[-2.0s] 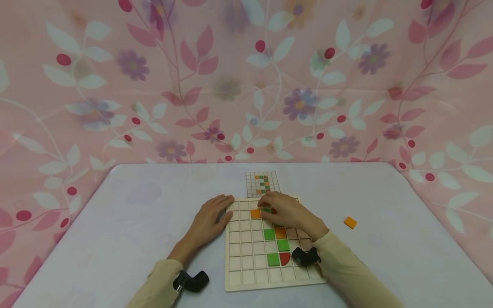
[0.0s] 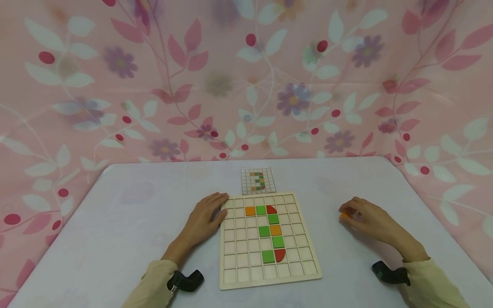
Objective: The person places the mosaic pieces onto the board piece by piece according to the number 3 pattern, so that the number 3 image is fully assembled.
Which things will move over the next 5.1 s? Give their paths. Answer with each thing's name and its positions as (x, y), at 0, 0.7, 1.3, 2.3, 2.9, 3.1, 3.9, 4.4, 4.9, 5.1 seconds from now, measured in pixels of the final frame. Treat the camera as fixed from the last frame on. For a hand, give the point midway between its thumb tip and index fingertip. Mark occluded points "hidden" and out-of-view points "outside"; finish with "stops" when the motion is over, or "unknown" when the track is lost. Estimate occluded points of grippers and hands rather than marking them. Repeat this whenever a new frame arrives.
orange square mosaic tile: (345, 216) (346, 217) (342, 218) (306, 213) (293, 220) (290, 221) (273, 232) (266, 240) (259, 249) (257, 252)
right hand: (340, 219) (345, 221) (341, 221) (305, 217) (290, 223) (287, 225) (271, 235) (263, 243) (256, 251) (253, 254)

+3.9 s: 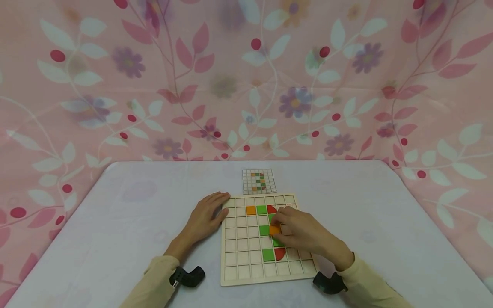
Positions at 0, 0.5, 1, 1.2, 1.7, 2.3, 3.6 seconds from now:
orange square mosaic tile: (274, 230) (267, 237) (260, 246) (258, 249) (256, 253) stops
right hand: (272, 234) (263, 241) (257, 249) (254, 252) (252, 257) stops

